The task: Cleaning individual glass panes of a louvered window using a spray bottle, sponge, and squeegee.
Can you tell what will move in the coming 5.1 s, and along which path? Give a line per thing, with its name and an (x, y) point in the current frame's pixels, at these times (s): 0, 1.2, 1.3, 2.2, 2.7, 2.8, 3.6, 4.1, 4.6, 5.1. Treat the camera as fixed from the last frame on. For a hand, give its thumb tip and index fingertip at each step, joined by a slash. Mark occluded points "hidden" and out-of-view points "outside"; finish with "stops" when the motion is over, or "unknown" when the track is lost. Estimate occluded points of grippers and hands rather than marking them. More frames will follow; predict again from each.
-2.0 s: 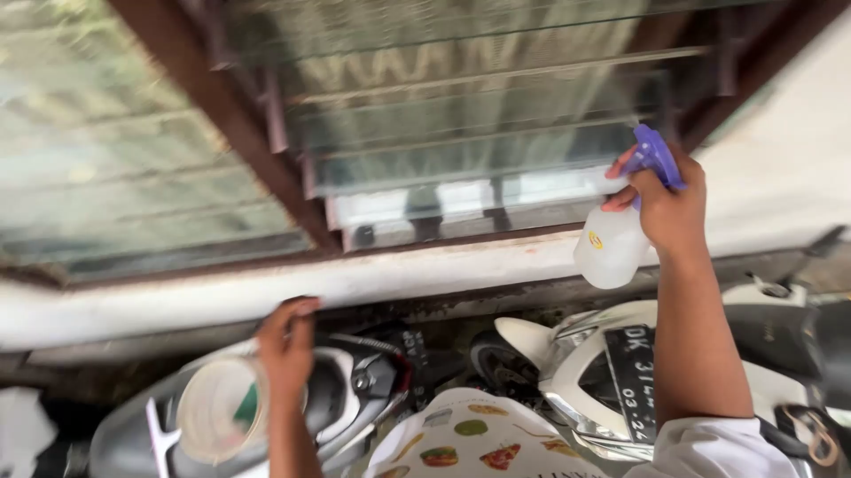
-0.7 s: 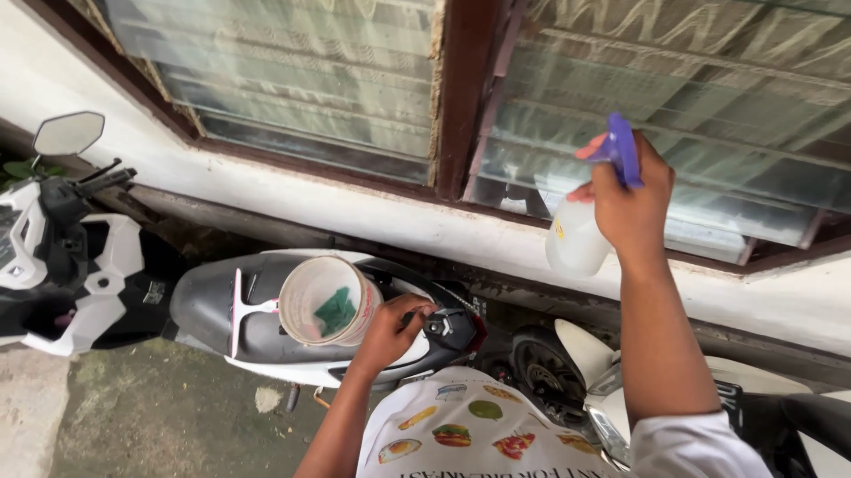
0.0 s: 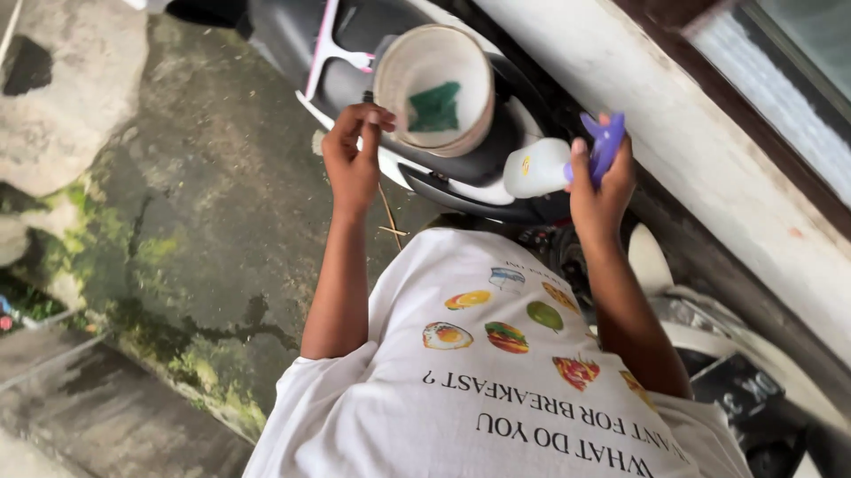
spray bottle with purple trigger: (558, 163) (544, 184) (534, 179) stops
green sponge pad: (433, 108) (450, 119) (447, 117) (425, 71) (439, 81) (442, 81) (437, 69) (435, 60) (435, 42) (407, 73)
left hand: (371, 110)/(388, 117) (451, 83)/(453, 83) (453, 76)/(450, 77) (412, 65)/(425, 56) (432, 69)/(427, 56) (433, 73)/(431, 60) (392, 89)/(399, 83) (419, 75)/(407, 53) (432, 67)/(426, 57) (358, 66)/(369, 48)
right hand: (581, 140)/(605, 117) (563, 230)/(617, 193) (597, 233)/(648, 205) (436, 94)/(437, 59) (434, 65)/(424, 46) (435, 56)/(424, 46) (438, 58)/(451, 69) (445, 63)/(425, 33) (454, 61)/(454, 43) (441, 39)/(427, 38)

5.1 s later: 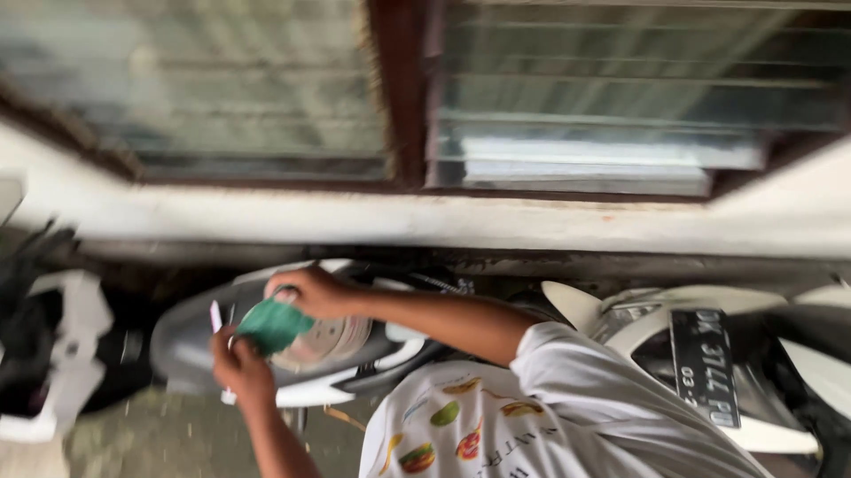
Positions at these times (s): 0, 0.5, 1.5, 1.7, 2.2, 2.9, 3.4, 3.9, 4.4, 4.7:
green sponge pad: (273, 325) (265, 317) (586, 157) outside outside outside outside outside outside outside
left hand: (238, 345)/(240, 329) (230, 315)/(226, 320) (287, 279)/(289, 279) (335, 260)/(337, 259) (469, 201)/(472, 206) (445, 182)/(458, 192) (435, 189)/(453, 190) (436, 201)/(454, 202) (427, 212)/(456, 209) (423, 217)/(468, 217)
right hand: (279, 293)/(269, 298) (273, 313)/(269, 284) (639, 143)/(596, 117) outside outside (793, 20)/outside (813, 13)/outside (747, 21)/outside outside (669, 40)/outside

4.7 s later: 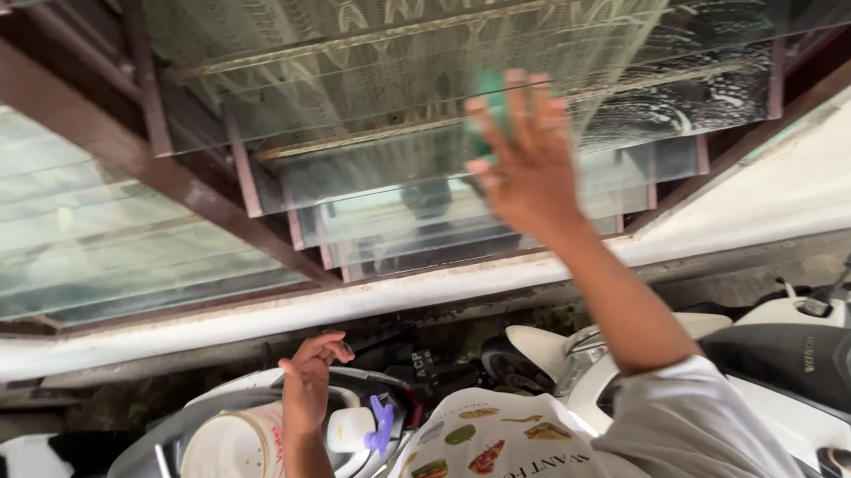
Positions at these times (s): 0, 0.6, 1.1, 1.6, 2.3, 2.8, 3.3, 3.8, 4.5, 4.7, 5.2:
green sponge pad: (495, 109) (365, 102) (255, 166) (258, 146) (277, 122) (572, 80) (523, 103) (709, 35) (691, 48) (611, 54) (314, 131)
left hand: (279, 363)/(343, 338) (215, 439)/(277, 399) (198, 473)/(269, 428) outside/(243, 461) outside/(249, 444) (268, 402)/(301, 387) (264, 386)/(292, 368) (271, 375)/(297, 358) (253, 398)/(279, 377) (260, 396)/(286, 373) (236, 447)/(269, 422)
right hand: (468, 153)/(477, 93) (326, 136)/(375, 62) (235, 208)/(240, 138) (219, 189)/(269, 93) (248, 169)/(257, 99) (545, 106)/(598, 44) (495, 140)/(524, 71) (674, 46)/(744, 6) (644, 70)/(722, 22) (561, 86)/(632, 28) (287, 171)/(311, 96)

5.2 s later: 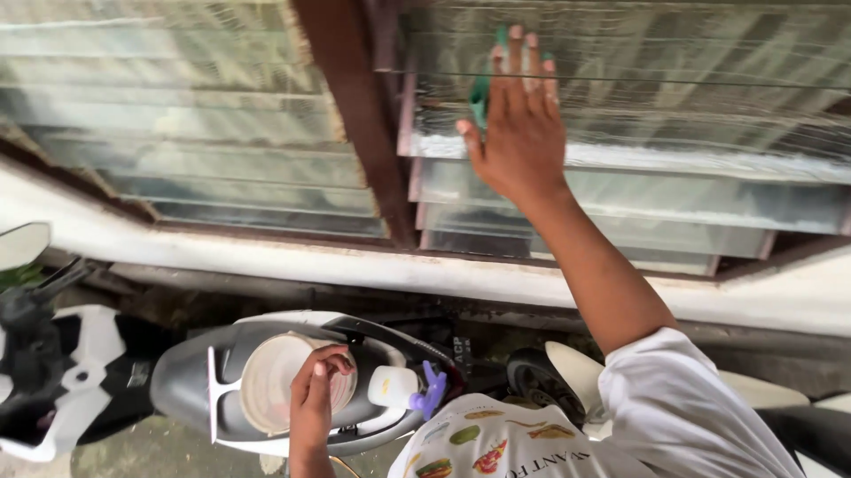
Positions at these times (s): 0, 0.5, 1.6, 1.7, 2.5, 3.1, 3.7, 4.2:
green sponge pad: (492, 86) (436, 109) outside outside outside outside (478, 92) (480, 104)
left hand: (319, 363)/(346, 351) (289, 391)/(319, 374) (271, 406)/(297, 385) (273, 401)/(298, 382) (343, 333)/(364, 325) (364, 331)/(385, 320) (328, 369)/(354, 355) (327, 366)/(354, 354)
right hand: (456, 118)/(498, 53) (411, 143)/(426, 77) (817, 85)/outside unknown

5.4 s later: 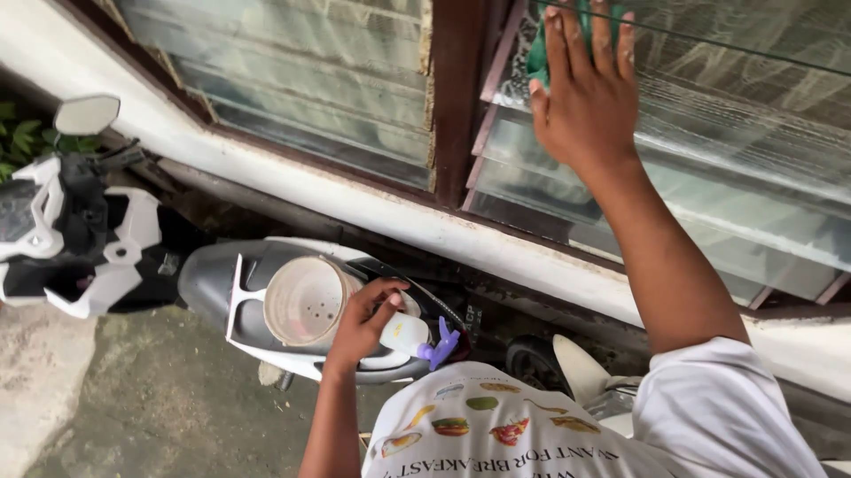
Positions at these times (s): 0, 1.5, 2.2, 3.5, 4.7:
green sponge pad: (552, 46) (530, 93) (537, 34) outside outside
glass louver pane: (691, 119) (691, 119) (691, 119) (691, 119) (738, 128)
left hand: (400, 294)/(411, 288) (371, 299)/(383, 293) (350, 301)/(372, 298) (414, 265)/(432, 265) (550, 110)/(527, 85)
right hand: (533, 74)/(553, 10) (521, 132)/(499, 89) (525, 60)/outside outside outside

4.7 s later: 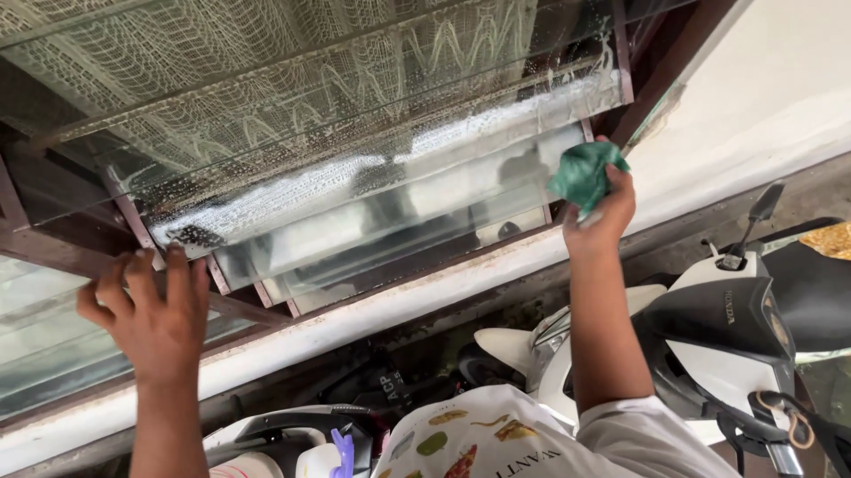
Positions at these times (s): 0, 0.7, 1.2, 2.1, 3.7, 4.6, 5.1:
green sponge pad: (586, 174) (589, 168) (587, 105) (508, 107) (291, 201) (242, 262) (145, 226)
glass louver pane: (386, 153) (386, 156) (388, 154) (390, 155) (309, 198) stops
left hand: (208, 257)/(174, 252) (178, 253)/(176, 260) (168, 254)/(164, 260) (170, 257)/(162, 260) outside outside outside
right hand: (606, 169)/(602, 146) (594, 195)/(601, 171) (646, 122)/(613, 150) (610, 119)/(531, 78) (407, 191)/(283, 164) (253, 274)/(281, 246) (115, 305)/(129, 224)

